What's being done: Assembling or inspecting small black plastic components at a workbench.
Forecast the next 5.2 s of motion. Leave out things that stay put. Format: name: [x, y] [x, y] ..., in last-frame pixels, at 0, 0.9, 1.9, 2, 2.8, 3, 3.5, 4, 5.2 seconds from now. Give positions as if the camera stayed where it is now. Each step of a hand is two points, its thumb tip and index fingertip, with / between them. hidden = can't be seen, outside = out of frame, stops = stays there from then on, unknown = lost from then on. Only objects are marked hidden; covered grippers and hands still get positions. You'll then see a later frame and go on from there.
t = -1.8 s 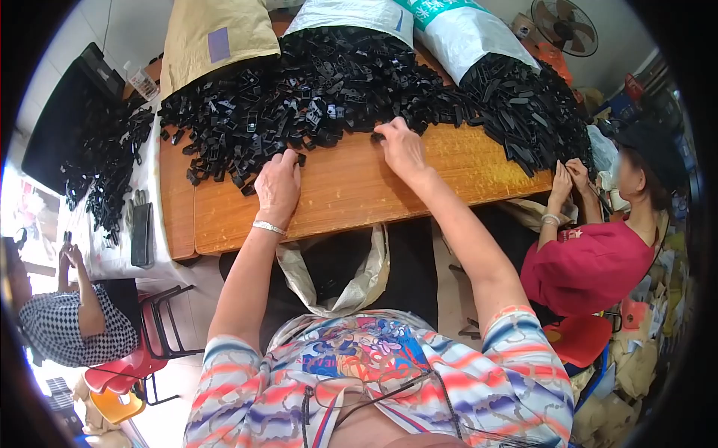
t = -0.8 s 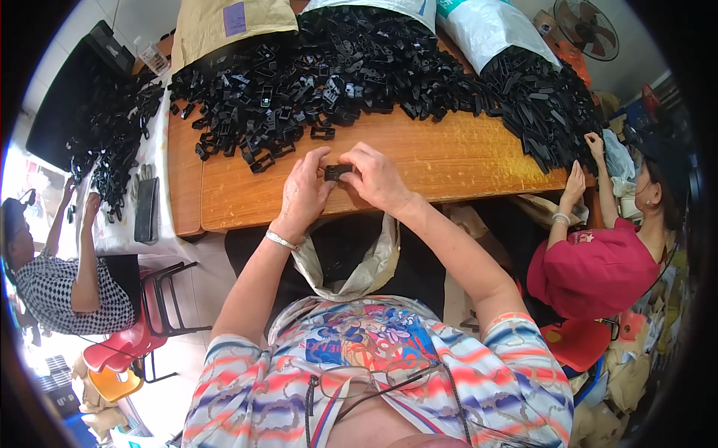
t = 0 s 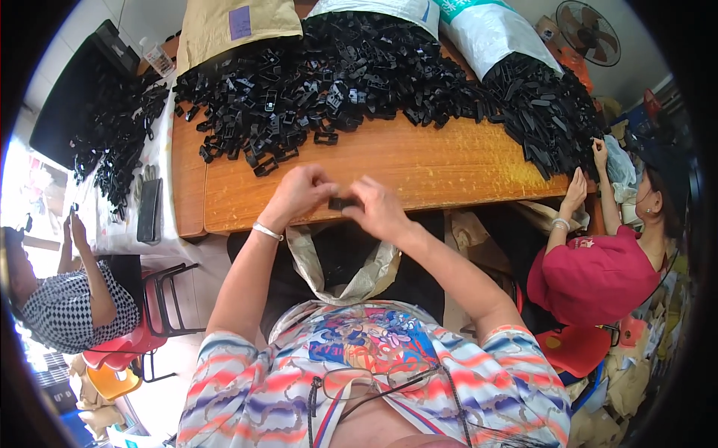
black plastic buckle frame: [325, 139] [336, 174] [338, 176] [339, 176] [336, 178] [338, 178] [344, 182] hidden hidden
black plastic insert: hidden [342, 146] [357, 164] [361, 161] [350, 173] [345, 175] [348, 179] hidden hidden
black plastic buckle frame: hidden [329, 145] [329, 145] [329, 145] [329, 145] [329, 145] [329, 145] [335, 147] [332, 186]
left hand: [331, 181]/[323, 177] [337, 180]/[327, 173] [336, 184]/[330, 170] [336, 184]/[330, 170] [334, 186]/[329, 172] [334, 186]/[329, 173] [336, 181]/[330, 178] [333, 162]/[332, 150] [332, 196]/[327, 189]
right hand: [347, 212]/[347, 197] [340, 150]/[345, 141] [356, 169]/[360, 154] [358, 168]/[364, 152] [359, 178]/[356, 166] [352, 179]/[349, 171] [350, 182]/[346, 173] [348, 152]/[347, 149] [355, 151]/[357, 143]

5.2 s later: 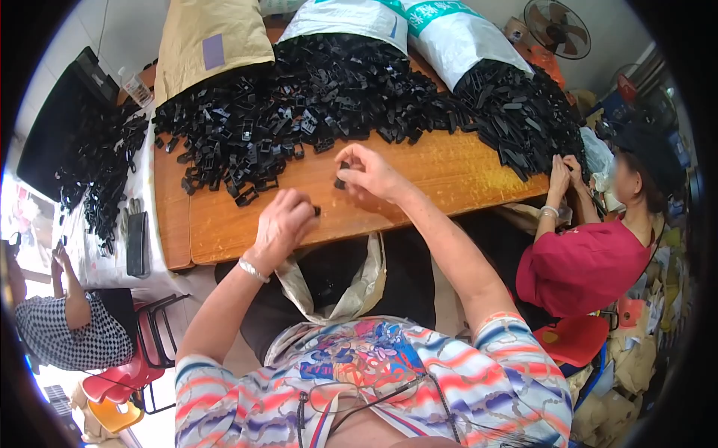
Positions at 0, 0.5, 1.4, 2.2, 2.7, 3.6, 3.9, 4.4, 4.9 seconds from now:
black plastic buckle frame: [314, 211] [320, 200] [322, 199] [324, 226] stops
black plastic buckle frame: [341, 177] [324, 168] [324, 168] [325, 167] [329, 182] [333, 187] [339, 194] hidden hidden
black plastic insert: hidden hidden [335, 154] [334, 153] [345, 166] [336, 183] [343, 192] hidden hidden
black plastic buckle frame: hidden hidden hidden hidden hidden hidden [271, 184] [298, 189] [303, 184]
black plastic insert: hidden hidden hidden hidden hidden hidden hidden [330, 142] [343, 168]
left hand: [316, 220]/[311, 214] [323, 208]/[316, 191] [317, 204]/[309, 197] [320, 175]/[320, 161] [321, 189]/[317, 175] [325, 183]/[316, 183] [324, 194]/[314, 189] [289, 193]/[292, 187] [296, 183]/[303, 165]
right hand: [335, 174]/[336, 167] [332, 155]/[332, 146] [332, 200]/[328, 188] [328, 156]/[332, 150] [345, 175]/[347, 161] [334, 193]/[333, 177] [340, 204]/[339, 188] [326, 151]/[333, 138] [345, 172]/[346, 159]

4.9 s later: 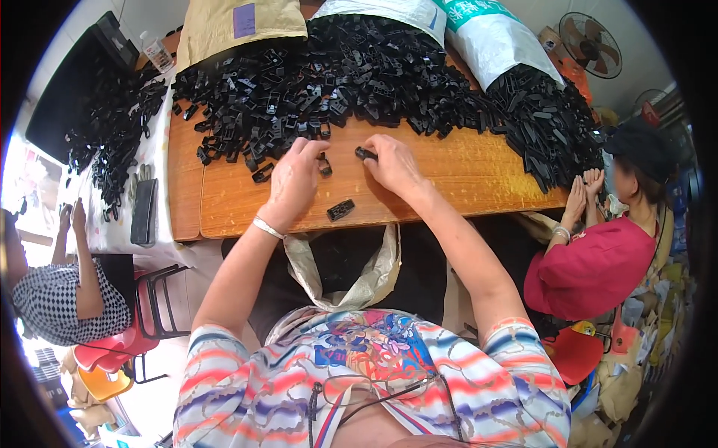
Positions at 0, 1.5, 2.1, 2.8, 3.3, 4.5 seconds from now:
black plastic buckle frame: [324, 166] [330, 179] hidden hidden hidden hidden
black plastic insert: [366, 153] [337, 176] hidden hidden hidden hidden
black plastic buckle frame: [263, 174] [263, 174] [264, 173] [339, 173] [350, 179] [352, 180]
black plastic insert: hidden hidden hidden [376, 154] [371, 160] [358, 176]
left hand: [317, 164]/[326, 146] [327, 177]/[321, 173] [265, 180]/[260, 172] [338, 183]/[333, 162] [333, 175]/[354, 161] [346, 181]/[337, 175]
right hand: [367, 158]/[369, 145] [343, 182]/[341, 171] [354, 203]/[349, 191] [370, 161]/[378, 139] [378, 155]/[373, 144] [359, 183]/[356, 172]

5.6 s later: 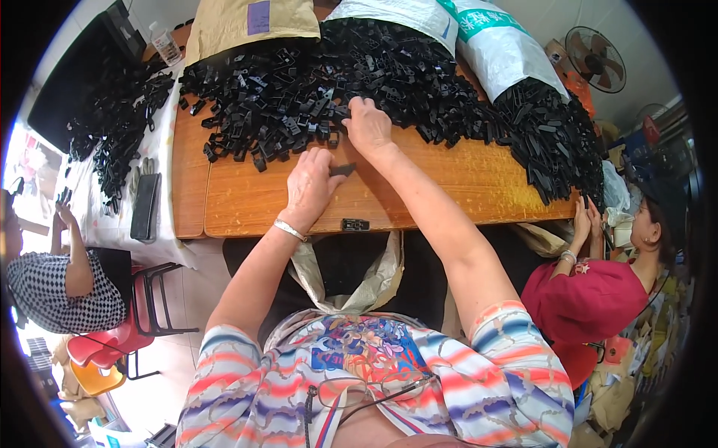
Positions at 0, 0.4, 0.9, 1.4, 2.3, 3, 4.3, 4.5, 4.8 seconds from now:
black plastic buckle frame: [342, 170] [346, 175] [352, 177] [345, 177] [350, 185] [356, 191] [361, 206] stops
black plastic insert: hidden [349, 136] [349, 136] [364, 136] [367, 182] [361, 188] hidden hidden hidden
black plastic buckle frame: hidden [367, 139] [374, 161] stops
black plastic buckle frame: hidden hidden hidden hidden [328, 148] [328, 148] [338, 164] [339, 166] [355, 179]
black plastic insert: hidden hidden hidden hidden hidden hidden [377, 120] [385, 142] [378, 182]
left hand: [338, 175]/[329, 165] [344, 192]/[335, 179] [342, 188]/[341, 180] [338, 186]/[338, 167] [343, 191]/[340, 176] [346, 181]/[337, 181] [330, 156]/[333, 151] [333, 171]/[332, 165] [356, 189]/[350, 177]
right hand: [343, 121]/[353, 108] [362, 142]/[372, 147] [373, 136]/[378, 135] [357, 140]/[366, 136] [373, 190]/[373, 177] [358, 194]/[357, 180] [378, 123]/[385, 113] [385, 148]/[389, 141] [383, 186]/[386, 176]

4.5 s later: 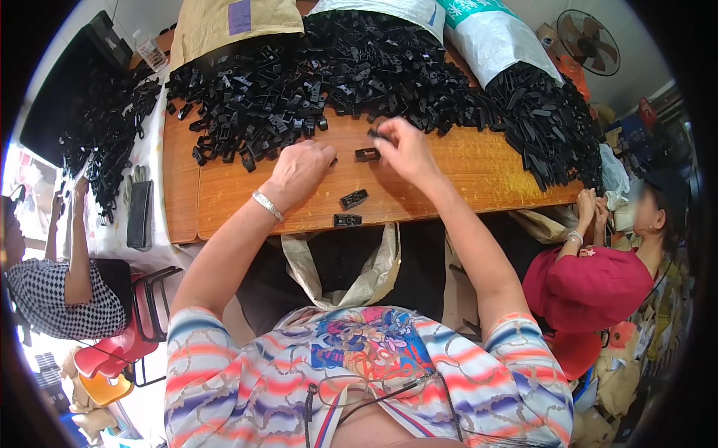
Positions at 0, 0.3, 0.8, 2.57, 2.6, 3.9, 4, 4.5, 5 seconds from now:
black plastic buckle frame: [368, 155] [368, 155] hidden [364, 157] [364, 157] [361, 157] [363, 162] [370, 191] [370, 191]
black plastic buckle frame: [332, 161] [350, 174] [342, 174] [349, 191] stops
black plastic insert: [378, 134] [373, 175] [350, 171] hidden hidden hidden hidden hidden hidden
black plastic insert: hidden [400, 160] [400, 160] [380, 158] [381, 158] [369, 158] [369, 160] hidden hidden
left hand: [326, 166]/[324, 160] [350, 183]/[343, 171] [336, 182]/[328, 168] [354, 165]/[349, 153] [353, 160]/[350, 147] [356, 164]/[350, 155] [358, 159]/[348, 156] [329, 137]/[327, 125] [314, 129]/[313, 125]
right hand: [379, 141]/[382, 133] [378, 179]/[380, 169] [354, 177]/[352, 165] [382, 168]/[394, 161] [383, 167]/[394, 160] [371, 161]/[370, 155] [368, 164]/[369, 156] [378, 160]/[378, 152] [368, 126]/[373, 118]

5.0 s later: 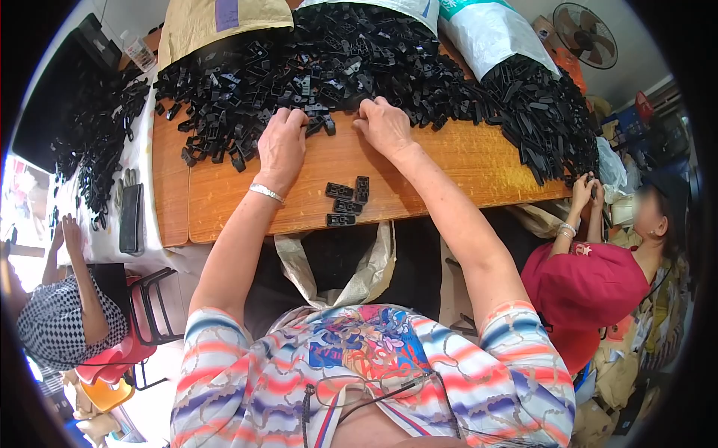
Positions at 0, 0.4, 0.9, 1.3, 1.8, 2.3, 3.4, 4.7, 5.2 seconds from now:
black plastic buckle frame: [313, 127] [322, 132] [332, 146] [347, 152] [338, 153] [339, 158] [341, 160] [344, 175] [344, 175]
black plastic buckle frame: hidden [307, 131] [319, 142] [307, 137] [318, 129] [318, 129] [318, 129] [320, 131] [326, 138]
black plastic insert: [330, 125] [330, 125] [330, 125] [330, 125] [330, 125] [330, 125] [330, 125] [337, 127] [350, 136]
left hand: [304, 125]/[303, 122] [309, 134]/[310, 127] [318, 138]/[321, 131] [299, 135]/[301, 129] [319, 156]/[323, 138] [332, 166]/[330, 153] [334, 168]/[331, 152] [325, 140]/[318, 128] [332, 141]/[322, 124]
right hand: [360, 121]/[365, 112] [376, 135]/[377, 124] [338, 150]/[344, 134] [347, 157]/[354, 145] [383, 145]/[387, 138] [364, 142]/[366, 128] [369, 147]/[370, 138] [345, 136]/[349, 125] [353, 144]/[358, 130]

